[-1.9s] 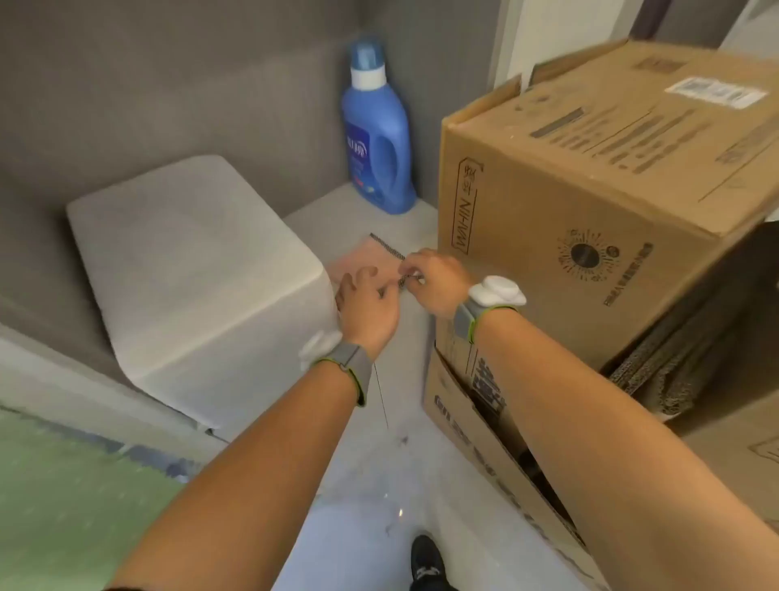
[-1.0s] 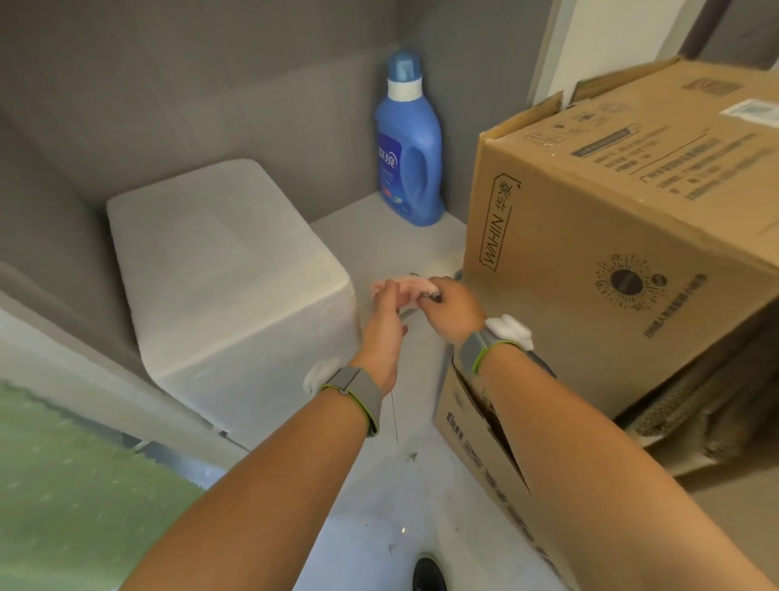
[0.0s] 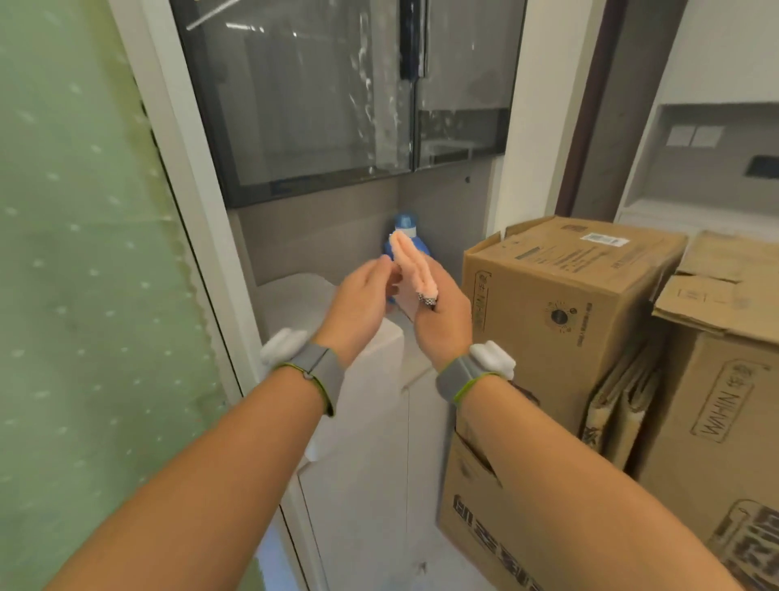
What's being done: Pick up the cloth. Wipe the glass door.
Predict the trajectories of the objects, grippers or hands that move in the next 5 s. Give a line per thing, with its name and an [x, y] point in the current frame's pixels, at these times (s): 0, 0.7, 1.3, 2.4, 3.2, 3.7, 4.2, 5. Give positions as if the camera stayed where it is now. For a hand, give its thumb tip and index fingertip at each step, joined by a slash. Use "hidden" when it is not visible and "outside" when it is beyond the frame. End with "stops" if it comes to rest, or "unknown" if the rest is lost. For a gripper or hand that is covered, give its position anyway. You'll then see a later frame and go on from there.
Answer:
pink cloth: [413, 268] [338, 191] [345, 213] [403, 167] [411, 176] [413, 172] [491, 140] [468, 158]
left hand: [384, 260]/[410, 274] [314, 180]/[309, 147] [324, 179]/[315, 155] [332, 194]/[323, 176] [360, 211]/[350, 196] [380, 215]/[383, 199] [382, 218]/[379, 200] [389, 220]/[378, 216]
right hand: [410, 284]/[400, 247] [322, 233]/[320, 186] [342, 235]/[344, 178] [399, 212]/[402, 157] [406, 217]/[410, 161] [407, 214]/[406, 158] [480, 139]/[496, 120] [450, 180]/[477, 144]

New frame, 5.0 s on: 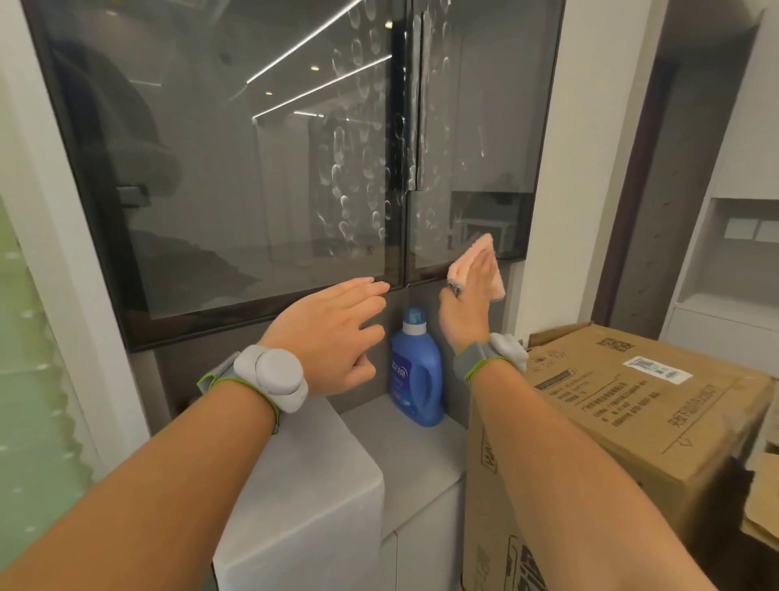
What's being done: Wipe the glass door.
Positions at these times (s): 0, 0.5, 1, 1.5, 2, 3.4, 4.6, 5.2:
pink cloth: [476, 268] [466, 269] [380, 295] [370, 295] [334, 260] [362, 272] [325, 141] [287, 13]
left hand: [363, 350]/[354, 340] [363, 350]/[351, 343] [340, 292]/[328, 288] [241, 271]/[241, 239] [246, 242]/[252, 192] [246, 203]/[255, 156] [230, 122]/[224, 47] [211, 100]/outside
right hand: [454, 291]/[487, 252] [446, 297]/[473, 254] [350, 344]/[366, 281] [350, 345]/[361, 280] [296, 285]/[328, 228] [327, 289]/[375, 240] [280, 171]/[337, 109] [248, 37]/outside

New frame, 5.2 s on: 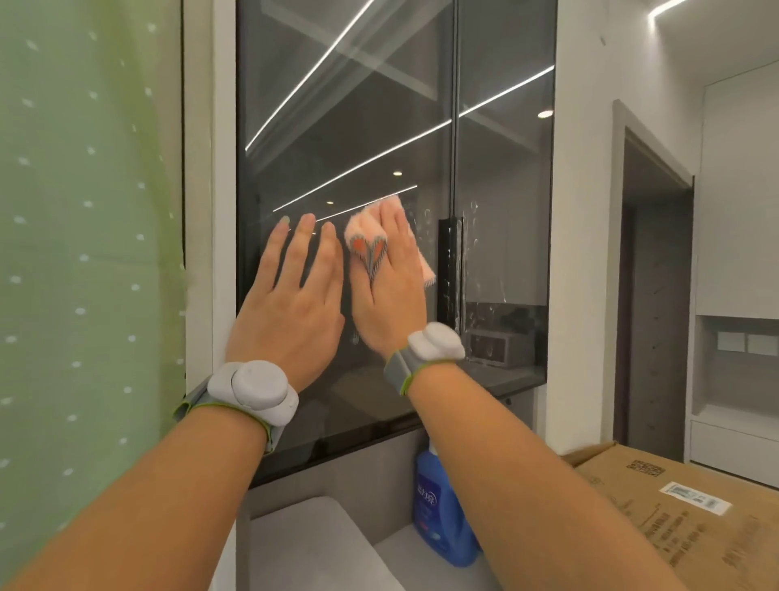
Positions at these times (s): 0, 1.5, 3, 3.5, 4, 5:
pink cloth: [385, 235] [403, 306] [431, 219] [412, 228] [422, 282] [426, 289]
left hand: [332, 292]/[327, 233] [338, 300]/[330, 234] stops
right hand: [358, 250]/[389, 206] [375, 299]/[404, 271] [407, 218]/[443, 200] [389, 224]/[409, 203] [403, 278]/[412, 262] [410, 275]/[423, 261]

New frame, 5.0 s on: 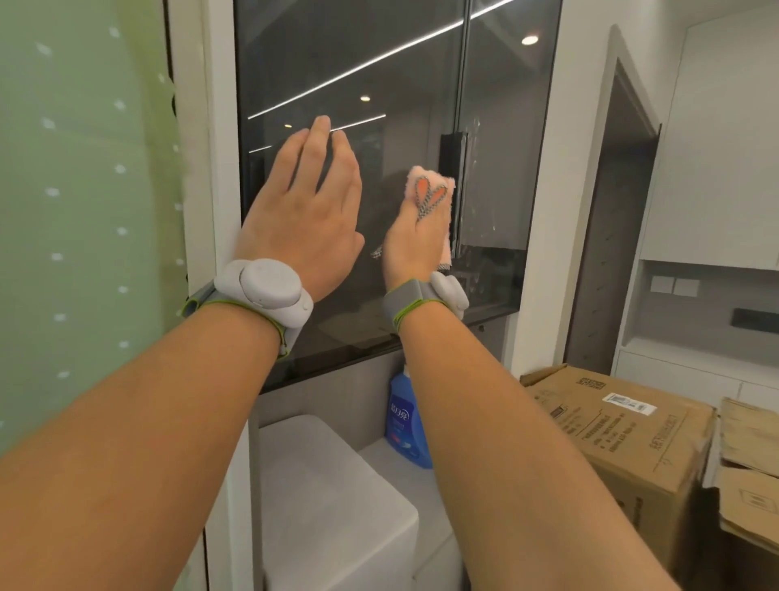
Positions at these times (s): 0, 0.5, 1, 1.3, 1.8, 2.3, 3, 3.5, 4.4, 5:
pink cloth: [430, 205] [414, 232] [423, 251] [433, 121] [433, 213] [428, 291] [482, 285] [482, 274] [495, 235] [491, 133]
left hand: [349, 209]/[339, 133] [351, 210]/[342, 137] [349, 211]/[341, 136] [352, 211]/[343, 134] [352, 210]/[345, 134] [351, 200]/[347, 137] [408, 215]/[405, 171] [410, 217]/[407, 177] [410, 216]/[418, 171] [416, 218]/[421, 163]
right hand: [417, 187]/[427, 175] [398, 220]/[425, 198] [410, 244]/[436, 221] [422, 96]/[422, 105] [415, 204]/[445, 191] [409, 303]/[438, 263] [475, 276]/[494, 270] [466, 286]/[493, 260] [475, 249]/[501, 215] [481, 142]/[495, 121]

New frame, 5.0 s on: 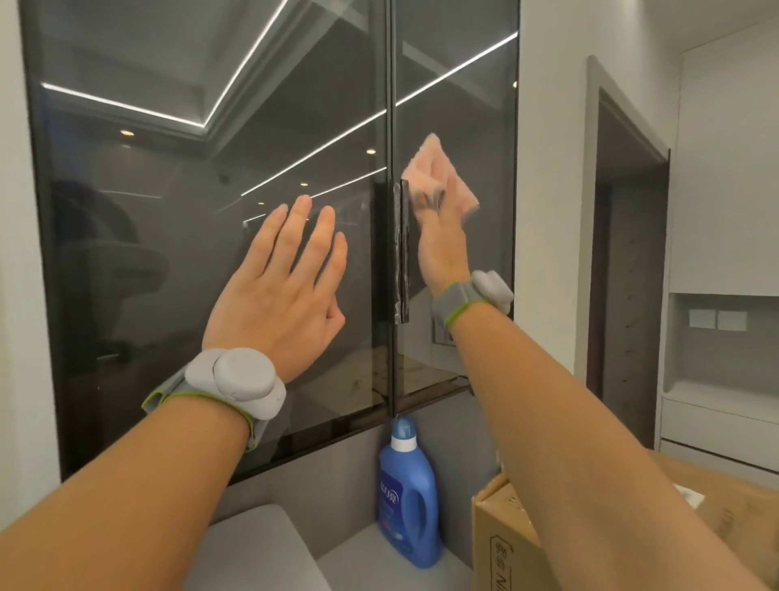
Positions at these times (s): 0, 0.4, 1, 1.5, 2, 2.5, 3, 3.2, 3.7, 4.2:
pink cloth: [437, 180] [436, 148] [438, 192] [434, 227] [436, 289] [459, 235] [476, 238] [458, 205] [457, 166] [434, 207]
right hand: [423, 191]/[442, 167] [422, 163]/[418, 146] [424, 193]/[430, 180] [434, 232]/[430, 208] [431, 305]/[431, 287] [455, 224]/[446, 238] [453, 234]/[483, 218] [441, 209]/[444, 197] [443, 178]/[456, 149] [410, 233]/[415, 186]

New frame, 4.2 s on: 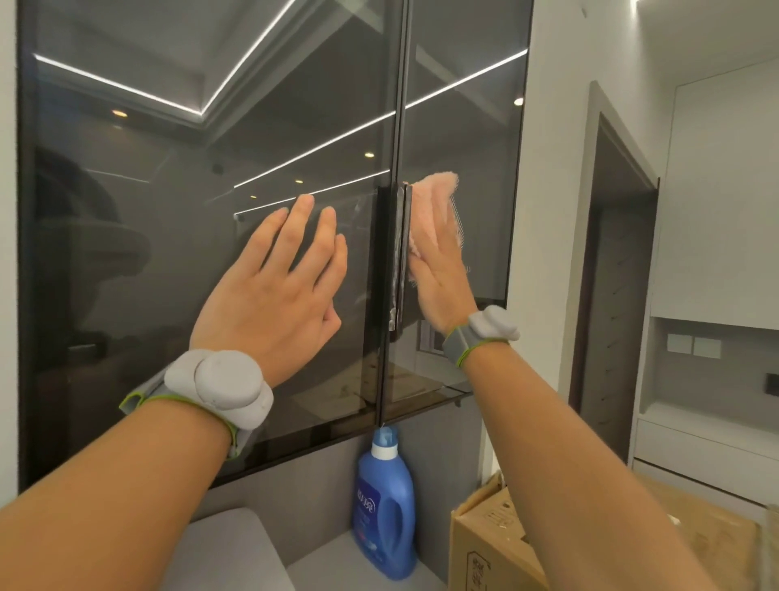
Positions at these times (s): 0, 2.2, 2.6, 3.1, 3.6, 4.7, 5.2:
pink cloth: [435, 213] [380, 393] [378, 391] [409, 384] [431, 210] [385, 357] [422, 295]
right hand: [409, 238]/[417, 190] [352, 417]/[381, 372] [348, 421]/[387, 377] [394, 421]/[408, 365] [443, 253]/[459, 182] [392, 387]/[392, 341] [430, 290]/[437, 265]

